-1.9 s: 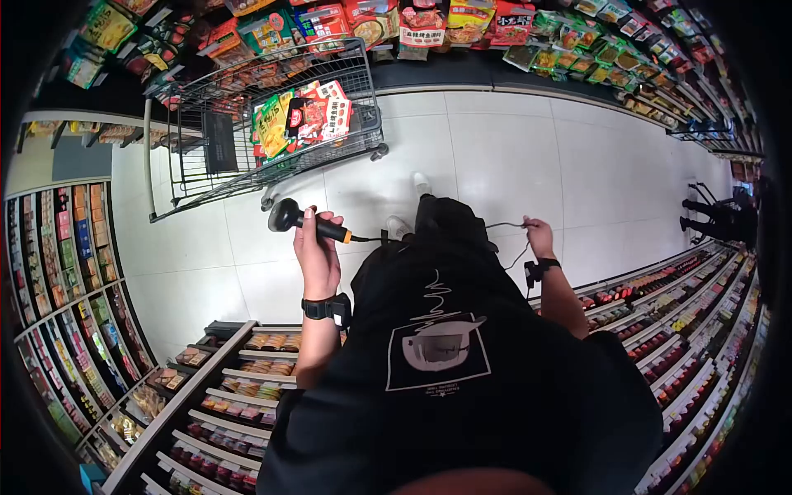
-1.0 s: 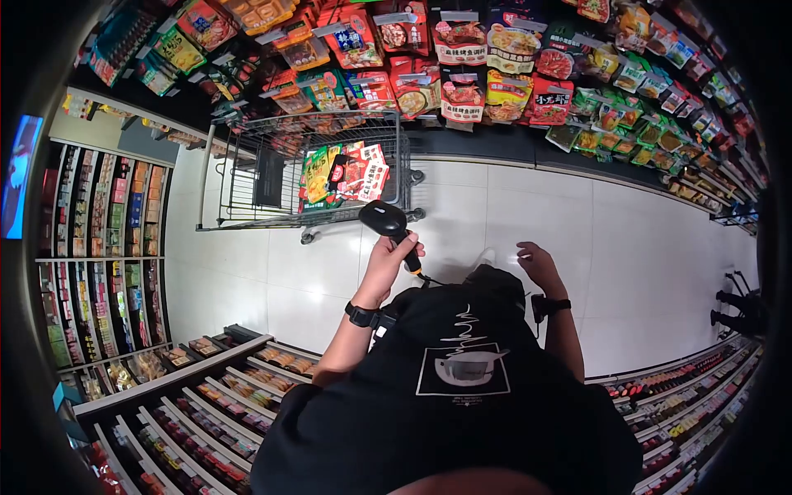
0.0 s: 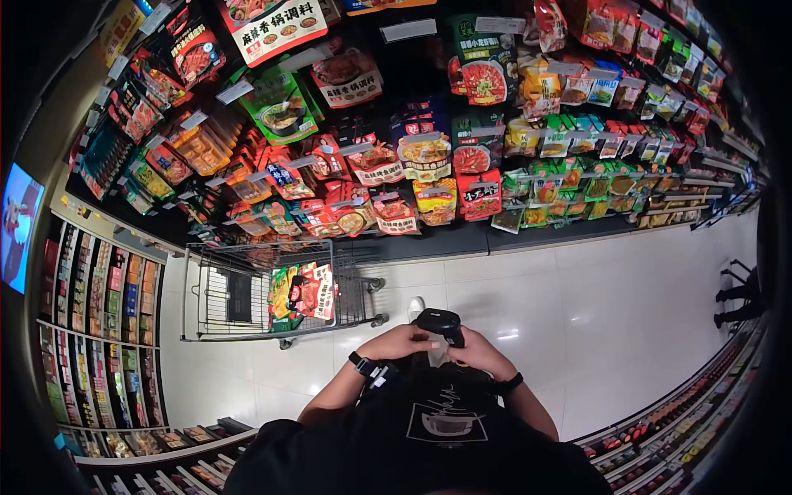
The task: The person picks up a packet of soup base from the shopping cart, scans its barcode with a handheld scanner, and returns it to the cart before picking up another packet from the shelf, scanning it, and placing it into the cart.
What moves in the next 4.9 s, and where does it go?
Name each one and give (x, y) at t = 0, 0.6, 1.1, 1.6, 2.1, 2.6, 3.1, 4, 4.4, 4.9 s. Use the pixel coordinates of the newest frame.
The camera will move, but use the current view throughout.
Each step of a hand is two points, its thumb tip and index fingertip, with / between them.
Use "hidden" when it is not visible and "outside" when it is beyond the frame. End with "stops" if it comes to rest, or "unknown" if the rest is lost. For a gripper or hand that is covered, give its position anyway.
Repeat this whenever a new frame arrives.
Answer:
black handheld barcode scanner: (442, 327) (492, 323) (489, 282) (495, 263) (521, 299) (521, 283) (520, 291) (525, 280) (499, 253) (440, 271)
left hand: (435, 347)/(436, 338) (348, 311)/(331, 304) (341, 314)/(338, 314) (342, 314)/(335, 313) (351, 316)/(336, 313) (353, 312)/(339, 311) (354, 312)/(344, 312) (360, 309)/(349, 308) (390, 370)/(382, 373) (389, 418)/(387, 420)
right hand: (448, 351)/(446, 336) (494, 340)/(498, 335) (492, 298)/(495, 293) (501, 276)/(502, 272) (521, 313)/(521, 310) (520, 297)/(520, 293) (519, 306)/(521, 300) (528, 293)/(525, 289) (509, 262)/(507, 258) (450, 279)/(450, 276)

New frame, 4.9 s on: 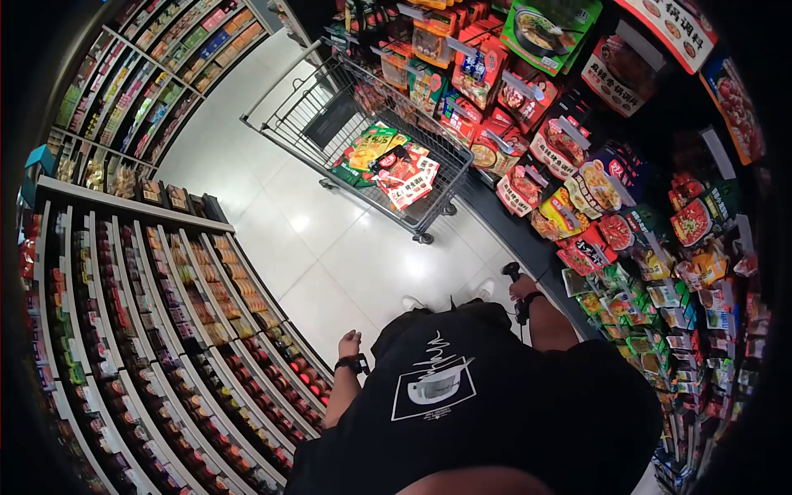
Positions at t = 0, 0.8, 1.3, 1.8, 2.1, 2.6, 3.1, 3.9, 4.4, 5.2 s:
black handheld barcode scanner: (512, 272) (492, 225) (471, 205) (469, 200) (451, 197) (362, 183) (345, 178) (348, 176) (330, 173) (279, 169)
wire shopping cart: (365, 142) (365, 142) (365, 142) (365, 142) (365, 142) (365, 142) (365, 142) (371, 141) (353, 141) (296, 128)
left hand: (359, 333)/(355, 331) (334, 347)/(336, 348) (296, 328)/(295, 328) (262, 271)/(262, 273) (269, 290)/(271, 291) (229, 238)/(231, 238) (226, 167)/(229, 164) (257, 113)/(263, 107) (244, 113)/(251, 109) (212, 107)/(214, 98)
right hand: (513, 287)/(514, 284) (478, 234)/(478, 235) (461, 209)/(469, 215) (457, 204)/(467, 211) (439, 199)/(450, 208) (350, 191)/(364, 195) (332, 191)/(347, 188) (335, 185)/(349, 184) (317, 180)/(328, 182) (268, 176)/(277, 176)

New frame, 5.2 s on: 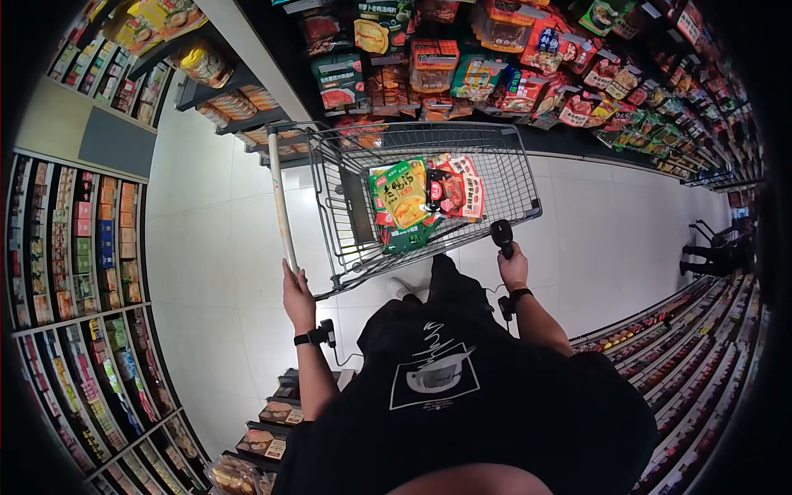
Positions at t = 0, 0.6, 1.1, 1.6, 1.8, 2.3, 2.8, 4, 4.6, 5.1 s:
black handheld barcode scanner: (502, 238) (546, 273) (546, 288) (571, 313) (576, 304) (592, 239) (601, 170) (567, 124) (566, 131) (534, 150)
wire shopping cart: (402, 202) (362, 215) (352, 221) (341, 219) (344, 222) (334, 213) (329, 205) (336, 215) stops
left hand: (301, 274)/(284, 261) (254, 299)/(241, 289) (406, 256)/(394, 235) (432, 240)/(417, 230) (436, 238)/(417, 235) (447, 214)/(429, 218) (439, 201)/(430, 203) (536, 225)/(526, 232) (562, 258)/(556, 263) (524, 290)/(518, 293)
right hand: (501, 254)/(506, 245) (541, 288)/(547, 282) (543, 298)/(543, 300) (567, 323)/(567, 324) (572, 314)/(571, 316) (581, 273)/(583, 276) (601, 181)/(602, 183) (576, 130)/(577, 130) (576, 135)/(568, 132) (544, 156)/(545, 154)

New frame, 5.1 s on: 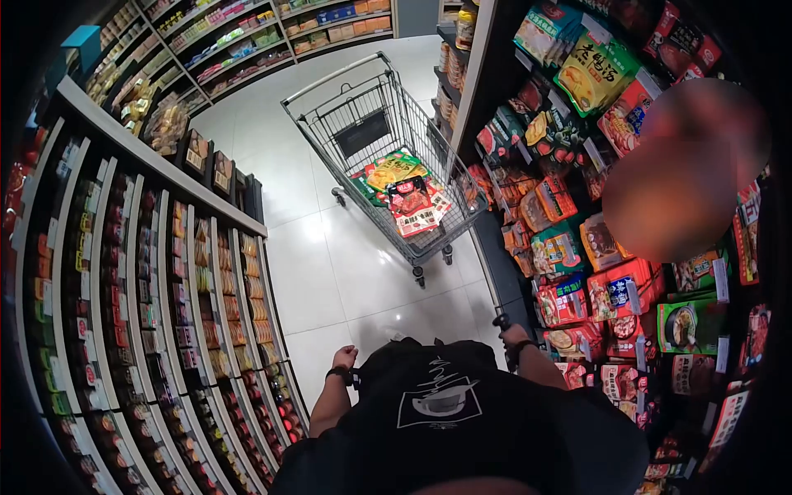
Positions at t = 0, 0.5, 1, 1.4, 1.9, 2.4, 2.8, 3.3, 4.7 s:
black handheld barcode scanner: (502, 323) (477, 285) (455, 273) (450, 266) (441, 296) (403, 299) (405, 290) (378, 369) (504, 401)
left hand: (356, 349)/(352, 346) (323, 369)/(321, 368) (294, 329)/(293, 328) (299, 223)/(298, 221) (316, 231)/(317, 231) (305, 195)/(306, 195) (307, 197)/(310, 197) (352, 216)/(354, 214) (435, 248)/(435, 246)
right hand: (500, 336)/(503, 339) (473, 299)/(477, 300) (447, 283)/(449, 285) (443, 274)/(444, 277) (431, 305)/(435, 308) (387, 301)/(391, 306) (388, 291)/(391, 297) (367, 361)/(365, 364) (491, 403)/(492, 407)

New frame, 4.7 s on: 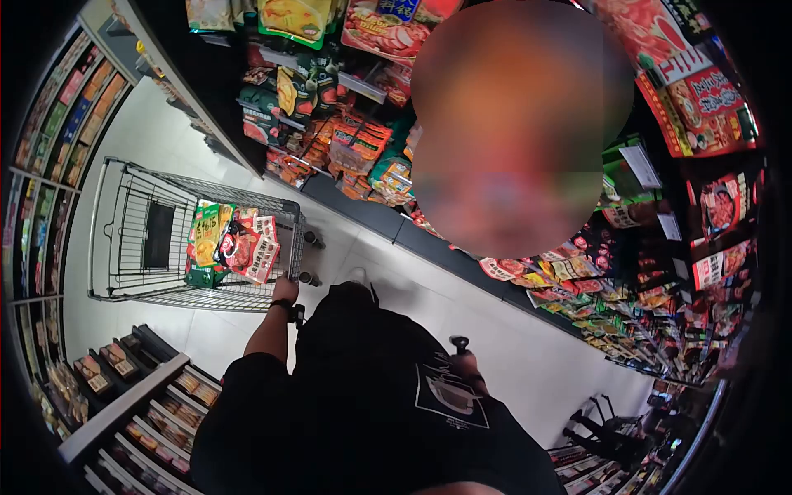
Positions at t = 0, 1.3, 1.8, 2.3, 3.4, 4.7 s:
black handheld barcode scanner: (460, 345) (471, 271) (469, 276) (478, 290) (478, 292) (470, 343)
wire shopping cart: (200, 239) (218, 274) (219, 266) stops
black and red soup base packet: (246, 250) (246, 250) (246, 250) (265, 281) (264, 289) (374, 335)
left hand: (291, 281)/(290, 276) (300, 322)/(289, 323) (263, 297)/(258, 301) (262, 294)/(262, 301) (267, 300)/(262, 303) (366, 369)/(358, 371)
right hand: (452, 356)/(456, 357) (476, 285)/(477, 281) (474, 289)/(474, 280) (477, 303)/(481, 297) (476, 306)/(478, 302) (466, 355)/(467, 355)

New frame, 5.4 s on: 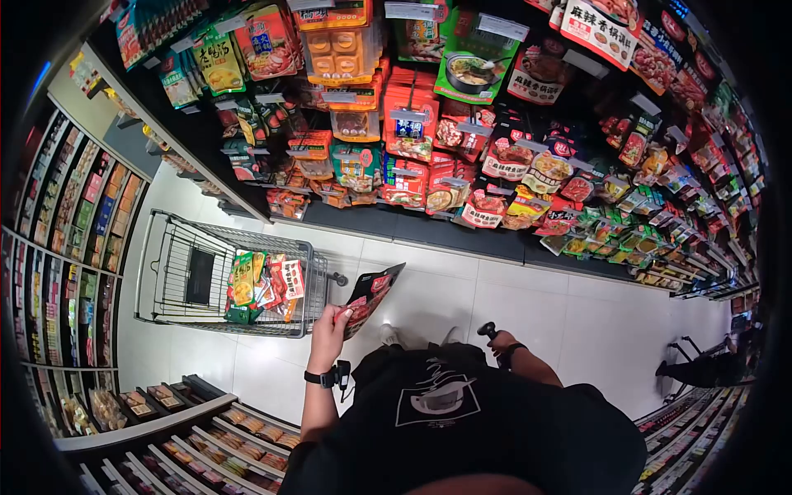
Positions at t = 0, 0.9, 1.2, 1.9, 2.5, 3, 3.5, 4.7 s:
black handheld barcode scanner: (489, 332) (534, 359) (536, 352) (539, 337) (515, 311) (443, 310) (464, 315) (543, 373)
black and red soup base packet: (370, 298) (489, 259) (520, 289) (483, 326) (404, 353) (367, 365) (371, 343) (544, 282)
left hand: (347, 311)/(342, 314) (477, 267)/(477, 258) (510, 292)/(504, 299) (466, 336)/(461, 340) (383, 369)/(384, 376) (348, 385)/(351, 389) (348, 360)/(350, 364) (531, 284)/(525, 291)
right hand: (487, 345)/(491, 345) (529, 369)/(530, 369) (531, 364)/(532, 365) (535, 348)/(534, 349) (514, 322)/(515, 322) (455, 318)/(452, 312) (472, 325)/(472, 321) (538, 384)/(540, 386)

